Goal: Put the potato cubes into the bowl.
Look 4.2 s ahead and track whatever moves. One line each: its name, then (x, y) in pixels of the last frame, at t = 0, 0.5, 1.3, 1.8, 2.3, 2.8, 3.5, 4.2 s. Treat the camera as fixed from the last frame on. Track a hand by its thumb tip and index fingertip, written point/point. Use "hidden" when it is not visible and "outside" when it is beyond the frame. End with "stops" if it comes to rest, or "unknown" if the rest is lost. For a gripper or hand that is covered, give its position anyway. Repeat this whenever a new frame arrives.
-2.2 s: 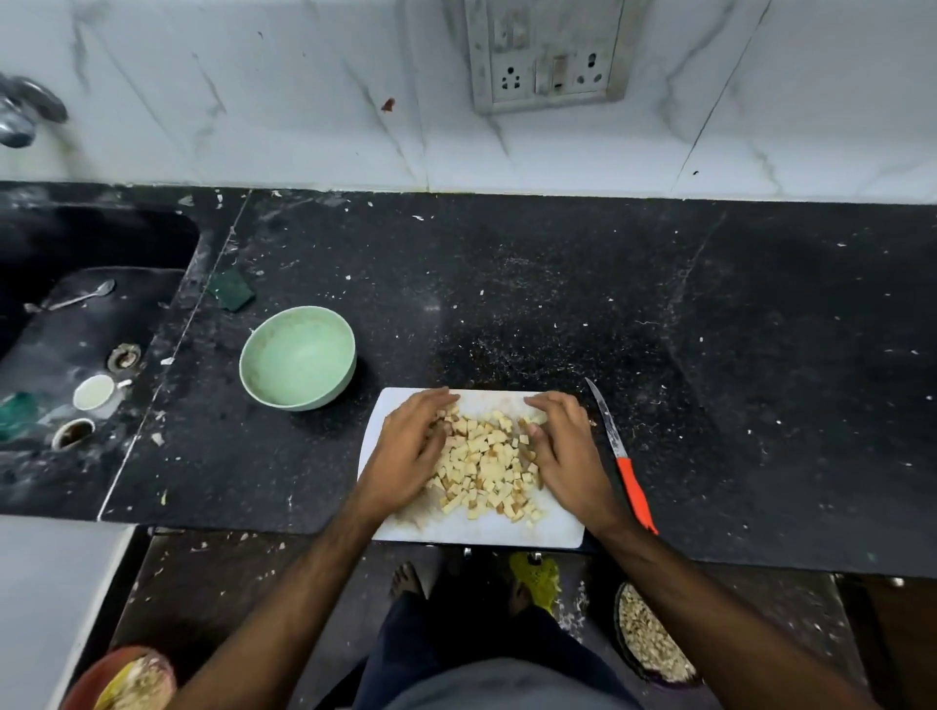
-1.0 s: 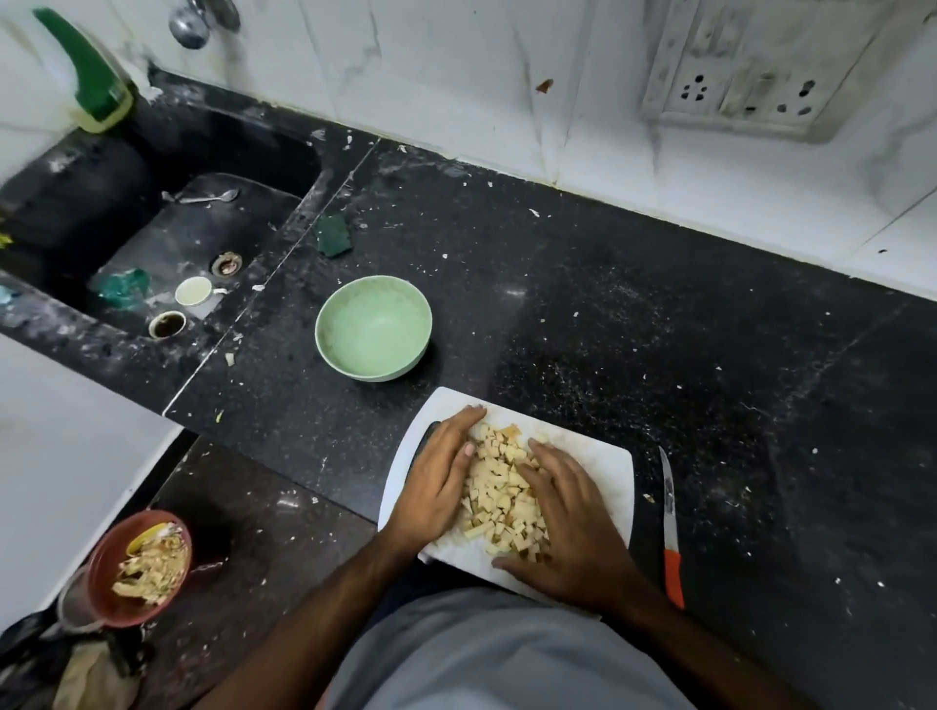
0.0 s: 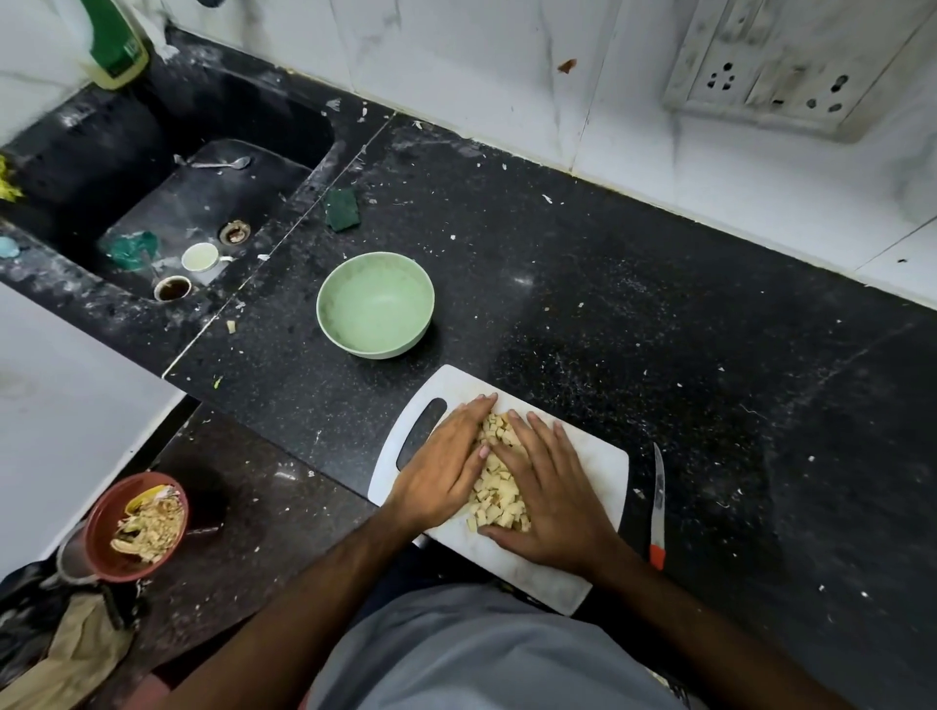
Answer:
light green bowl: (375, 305) (375, 305) (375, 305) (375, 305) (375, 305) (375, 304) (468, 320) (487, 325)
pile of potato cubes: (498, 479) (500, 475) (497, 466) (499, 479) (501, 476) (496, 465) (496, 452) (488, 460)
left hand: (488, 441)/(490, 396) (485, 434)/(494, 401) (480, 431)/(494, 399) (480, 429)/(492, 398) (439, 421)/(445, 386) (337, 328)/(323, 299) (426, 328)/(424, 294) (452, 329)/(455, 297)
right hand: (478, 521)/(496, 437) (483, 506)/(485, 455) (485, 487)/(493, 463) (491, 469)/(491, 449) (487, 433)/(493, 446) (454, 407)/(461, 418) (476, 391)/(477, 408) (469, 330)/(476, 309)

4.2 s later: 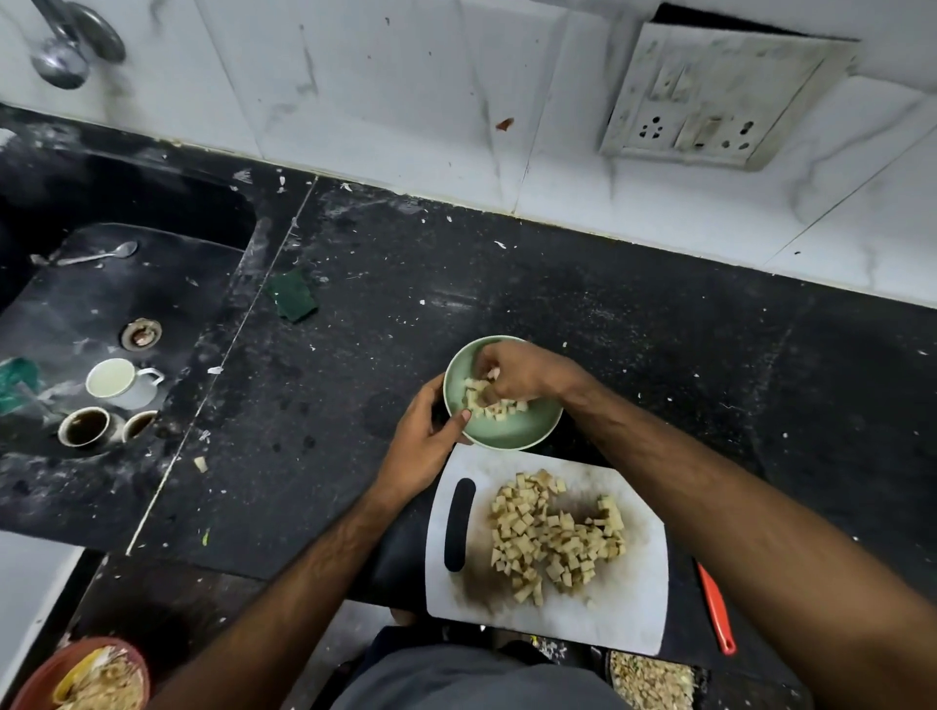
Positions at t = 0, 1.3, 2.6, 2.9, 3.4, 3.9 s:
pile of potato cubes: (550, 536) (545, 533) (525, 551) (519, 546) (513, 533) (545, 543)
left hand: (473, 410)/(461, 374) (548, 594)/(507, 487) (523, 569)/(498, 502) (523, 563)/(496, 497) (523, 551)/(498, 487) (499, 507)/(476, 452)
right hand: (482, 403)/(478, 377) (564, 616)/(576, 495) (531, 574)/(518, 512) (534, 570)/(533, 539) (524, 554)/(537, 545) (529, 508)/(550, 521)

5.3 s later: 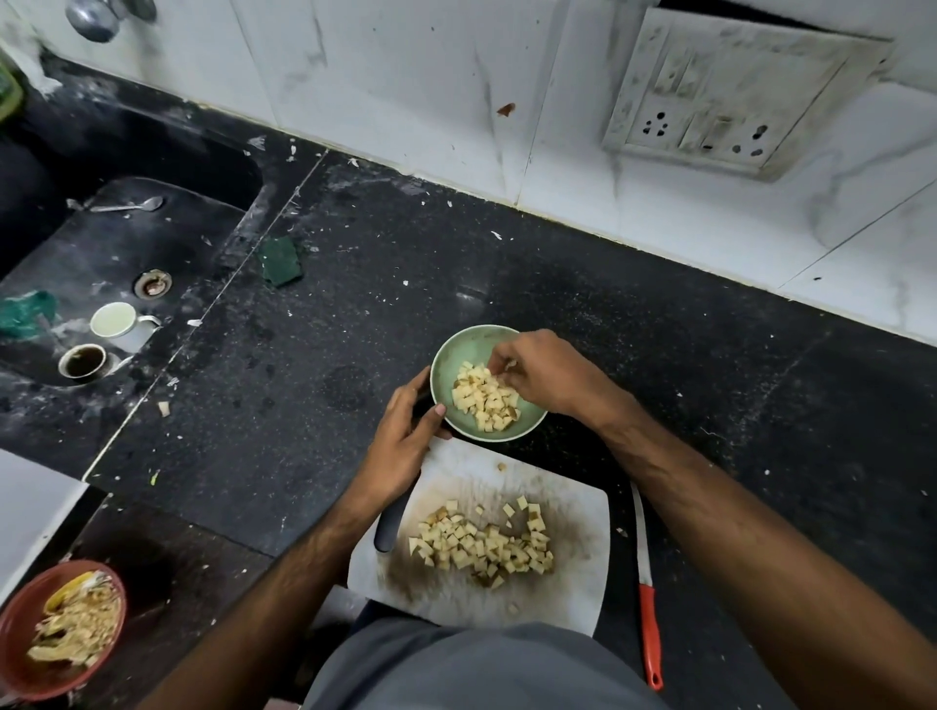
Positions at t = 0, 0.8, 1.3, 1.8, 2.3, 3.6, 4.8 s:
pile of potato cubes: (483, 543) (483, 543) (481, 541) (482, 544) (477, 539) (473, 546) (492, 394)
left hand: (438, 405)/(432, 368) (416, 566)/(436, 487) (417, 567)/(443, 498) (438, 556)/(472, 493) (437, 541)/(460, 476) (424, 525)/(440, 491) (456, 410)/(443, 365)
right hand: (500, 378)/(491, 374) (521, 490)/(499, 459) (537, 550)/(536, 485) (517, 566)/(493, 499) (469, 575)/(474, 492) (461, 510)/(470, 514) (487, 343)/(478, 354)

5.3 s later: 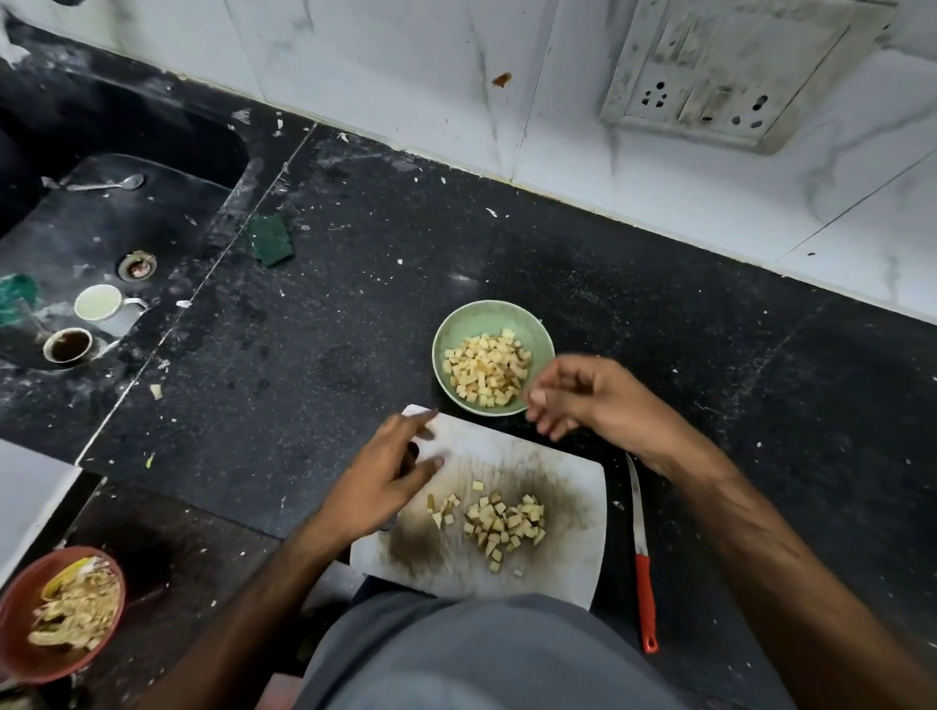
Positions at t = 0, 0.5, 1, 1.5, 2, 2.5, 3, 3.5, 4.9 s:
pile of potato cubes: (498, 524) (494, 522) (483, 518) (484, 519) (459, 534) (457, 524) (487, 489) (506, 370) (488, 371)
left hand: (439, 455)/(438, 406) (432, 528)/(469, 475) (448, 546)/(458, 473) (455, 541)/(470, 461) (450, 534)/(433, 465) (445, 533)/(428, 467) (429, 517)/(430, 456) (454, 393)/(437, 352) (470, 532)/(487, 485)
right hand: (535, 397)/(529, 396) (506, 548)/(508, 497) (528, 571)/(522, 500) (494, 562)/(512, 472) (457, 543)/(450, 509) (459, 527)/(466, 523) (466, 474)/(481, 482) (487, 334)/(492, 351) (552, 511)/(544, 479)

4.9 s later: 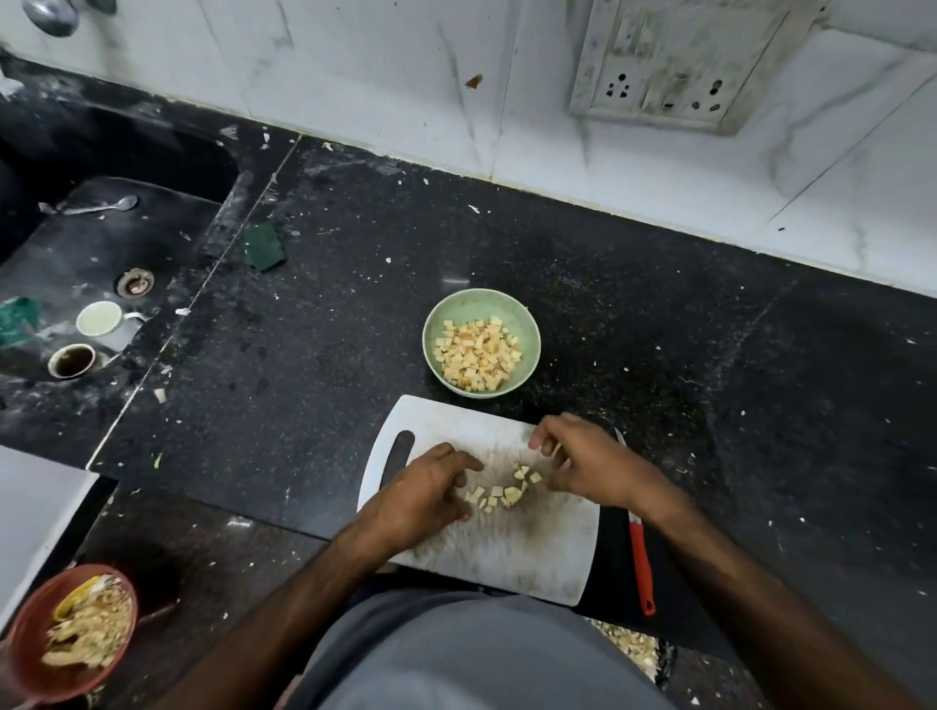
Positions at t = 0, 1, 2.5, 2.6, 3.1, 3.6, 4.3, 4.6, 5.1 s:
left hand: (469, 511)/(483, 465) (474, 506)/(482, 484) (450, 470)/(461, 453) (465, 483)/(469, 457) (478, 480)/(487, 462) (469, 486)/(468, 482) (429, 396)/(447, 369) (466, 493)/(482, 470) (494, 465)/(503, 441)
right hand: (545, 484)/(536, 454) (498, 507)/(490, 481) (503, 308)/(480, 318) (517, 311)/(497, 316) (481, 526)/(485, 495) (496, 520)/(482, 506) (503, 494)/(492, 471) (505, 538)/(489, 526) (529, 495)/(521, 482)

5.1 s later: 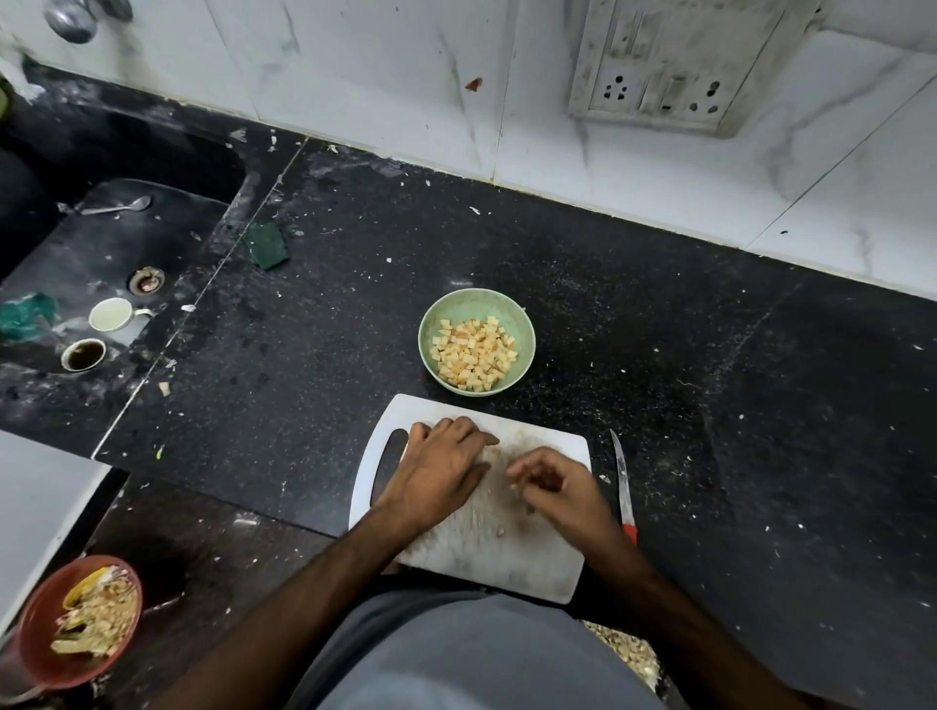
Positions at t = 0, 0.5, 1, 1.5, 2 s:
left hand: (486, 463)/(496, 440) (478, 471)/(480, 465) (456, 478)/(462, 471) (459, 478)/(461, 481) (452, 348)/(463, 310)
right hand: (521, 494)/(512, 481) (512, 512)/(511, 521) (502, 513)/(511, 512) (528, 437)/(514, 439) (511, 333)/(487, 318)

